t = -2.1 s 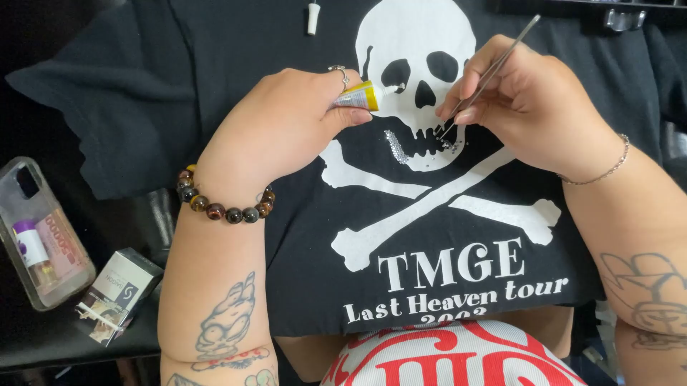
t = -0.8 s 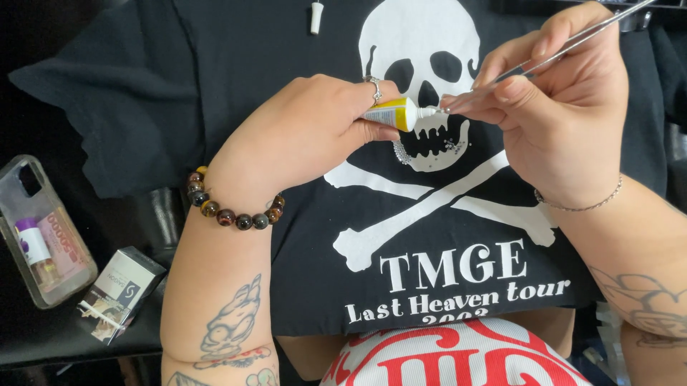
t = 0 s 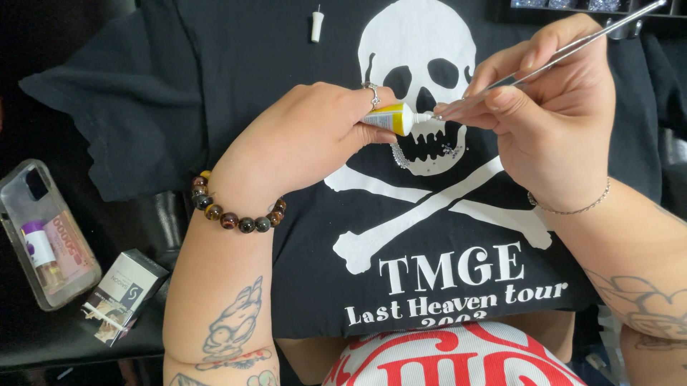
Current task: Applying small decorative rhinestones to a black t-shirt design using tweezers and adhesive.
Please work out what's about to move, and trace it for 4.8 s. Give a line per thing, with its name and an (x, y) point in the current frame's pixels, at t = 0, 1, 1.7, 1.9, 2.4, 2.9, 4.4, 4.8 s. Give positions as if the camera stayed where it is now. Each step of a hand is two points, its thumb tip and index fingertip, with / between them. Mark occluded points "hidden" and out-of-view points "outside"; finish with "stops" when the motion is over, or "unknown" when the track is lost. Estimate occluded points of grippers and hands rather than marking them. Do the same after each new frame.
yellow and white glue tube: (392, 118) (392, 119) (391, 118) (391, 119) (373, 93) (373, 103) stops
metal tweezers: (547, 62) (547, 63) (546, 64) (544, 64) (496, 82) (459, 118) stops
left hand: (390, 133)/(378, 127) (387, 131)/(379, 129) (388, 132)/(379, 130) (389, 133)/(379, 129) (379, 109)/(367, 107) (379, 118)/(366, 106) stops
right hand: (486, 90)/(533, 63) (487, 87)/(534, 62) (486, 89)/(533, 64) (488, 87)/(537, 65) (448, 119)/(480, 96) (437, 140)/(443, 136) (445, 137)/(445, 149) (444, 138)/(443, 152)

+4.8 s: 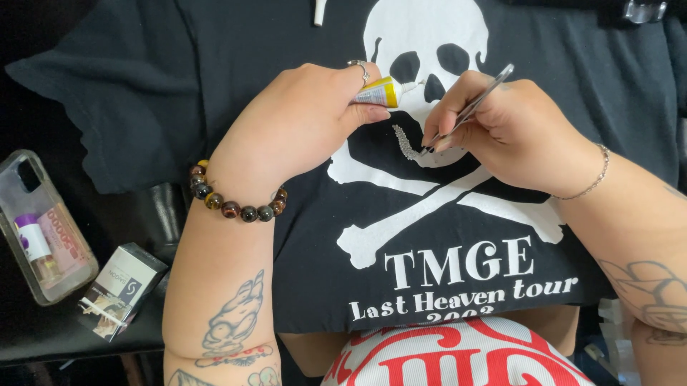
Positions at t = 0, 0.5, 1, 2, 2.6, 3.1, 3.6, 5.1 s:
yellow and white glue tube: (380, 93) (380, 94) (379, 95) (378, 104) stops
metal tweezers: (469, 109) (468, 109) (473, 104) (508, 41) (483, 90) (478, 91) (472, 95) (471, 92)
left hand: (381, 108)/(371, 95) (382, 110)/(370, 93) (382, 110)/(372, 93) (368, 116)/(359, 129) (368, 119)/(348, 132) (376, 122)/(352, 131) (370, 119)/(351, 134) (377, 122)/(348, 131)
right hand: (452, 127)/(451, 142) (450, 127)/(449, 138) (448, 121)/(455, 117) (482, 64)/(502, 38) (452, 127)/(469, 111) (442, 132)/(459, 125) stops

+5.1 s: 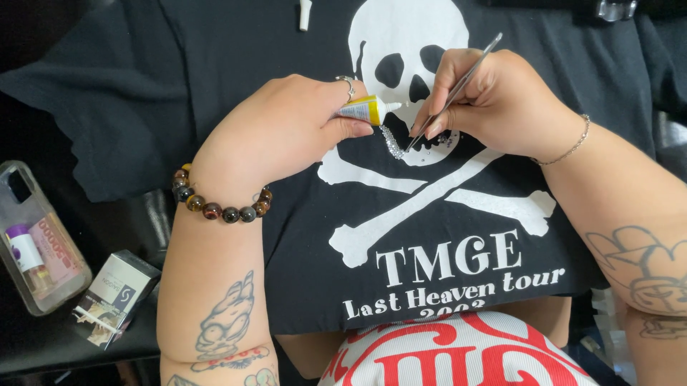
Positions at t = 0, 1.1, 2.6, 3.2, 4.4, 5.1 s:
yellow and white glue tube: (364, 109) (364, 110) (364, 111) (398, 210) (397, 195) (405, 187)
metal tweezers: (454, 92) (453, 96) (456, 89) (481, 39) (491, 26) (481, 23)
left hand: (364, 124)/(336, 133) (365, 124)/(337, 132) (363, 125)/(335, 135) (389, 223)/(398, 214) (394, 210)/(374, 202) (401, 207)/(402, 193)
right hand: (425, 128)/(442, 120) (424, 133)/(440, 123) (425, 126)/(444, 117) (455, 56)/(477, 35) (464, 45)/(485, 23) (485, 17)/(478, 17)

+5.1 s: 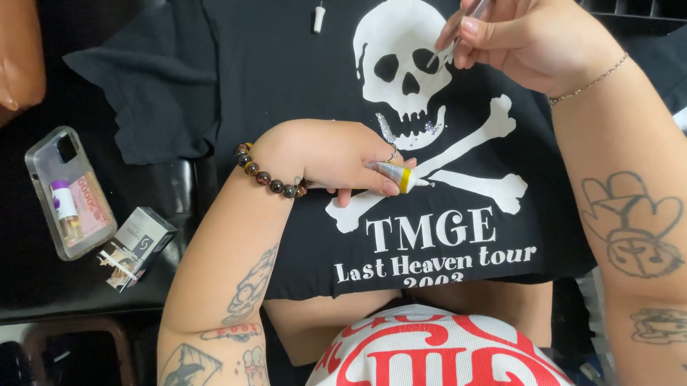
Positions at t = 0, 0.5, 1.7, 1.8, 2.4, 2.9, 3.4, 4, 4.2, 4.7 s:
yellow and white glue tube: (396, 175) (399, 180) (369, 153) (361, 151) (359, 158) (359, 160) (364, 151) (366, 122) stops
metal tweezers: (458, 34) (480, 33) (455, 86) (451, 91) (445, 100) (444, 99) (481, 49) (474, 60) stops
left hand: (392, 190)/(395, 183) (394, 194)/(390, 190) (373, 170)/(366, 176) (366, 167)/(352, 176) (366, 172)/(348, 182) (365, 172)/(351, 181) (365, 160)/(365, 171) (367, 138)/(363, 139) (368, 137)/(366, 136) (367, 133)/(369, 134)
right hand: (461, 29)/(456, 30) (452, 78)/(459, 51) (435, 121)/(440, 111) (435, 124)/(437, 116) (431, 132)/(434, 128) (428, 129)/(431, 129) (446, 80)/(468, 56) (442, 88)/(458, 63) stops

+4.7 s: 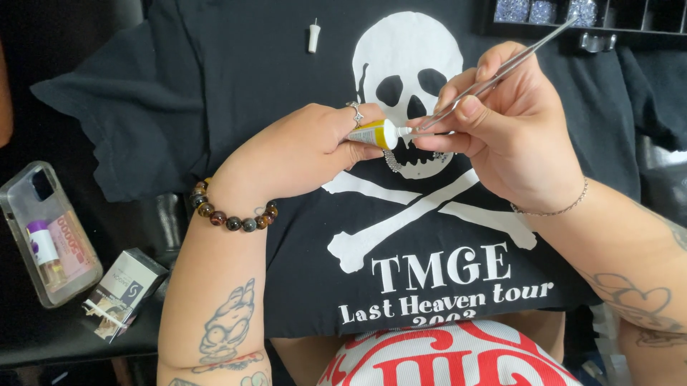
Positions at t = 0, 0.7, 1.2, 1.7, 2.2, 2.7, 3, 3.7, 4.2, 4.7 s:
yellow and white glue tube: (376, 133) (376, 134) (375, 134) (375, 135) (375, 135) (376, 135) (375, 135) (348, 104) stops
metal tweezers: (495, 75) (496, 78) (511, 79) (515, 81) (516, 82) (517, 82) (517, 82) (454, 101) (442, 143) (439, 149)
left hand: (373, 148)/(375, 148) (371, 145)/(379, 145) (368, 143)/(372, 150) (367, 143)/(375, 149) (370, 146)/(381, 144) (368, 144)/(378, 151) (371, 148)/(372, 152) (354, 120)/(335, 130) stops
right hand: (457, 103)/(477, 83) (455, 105)/(482, 81) (453, 109)/(493, 84) (455, 110)/(496, 85) (454, 111)/(497, 85) (454, 111)/(497, 85) (454, 110)/(497, 88) (429, 127)/(432, 126) (430, 158)/(420, 165) (434, 155)/(420, 165)

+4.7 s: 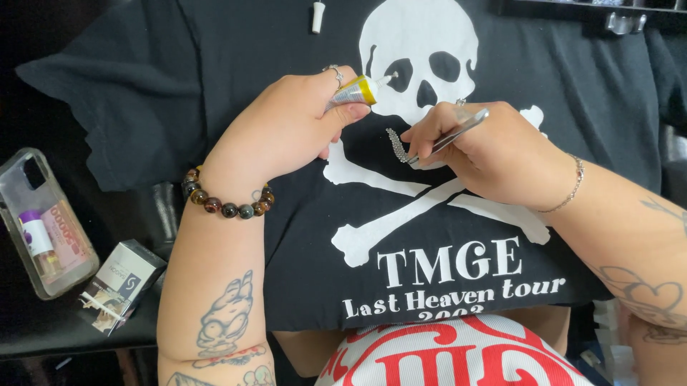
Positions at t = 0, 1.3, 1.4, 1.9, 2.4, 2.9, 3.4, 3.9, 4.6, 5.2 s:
metal tweezers: (450, 136) (451, 134) (451, 134) (447, 136) (446, 136) (447, 135) (498, 82) (476, 100) (470, 110) (468, 112)
right hand: (444, 143)/(430, 153) (446, 142)/(429, 149) (442, 142)/(429, 149) (443, 144)/(425, 151) (446, 144)/(425, 151) (442, 144)/(427, 149) (452, 108)/(463, 113) (452, 132)/(453, 130) (456, 138)/(453, 141) (459, 138)/(453, 142)

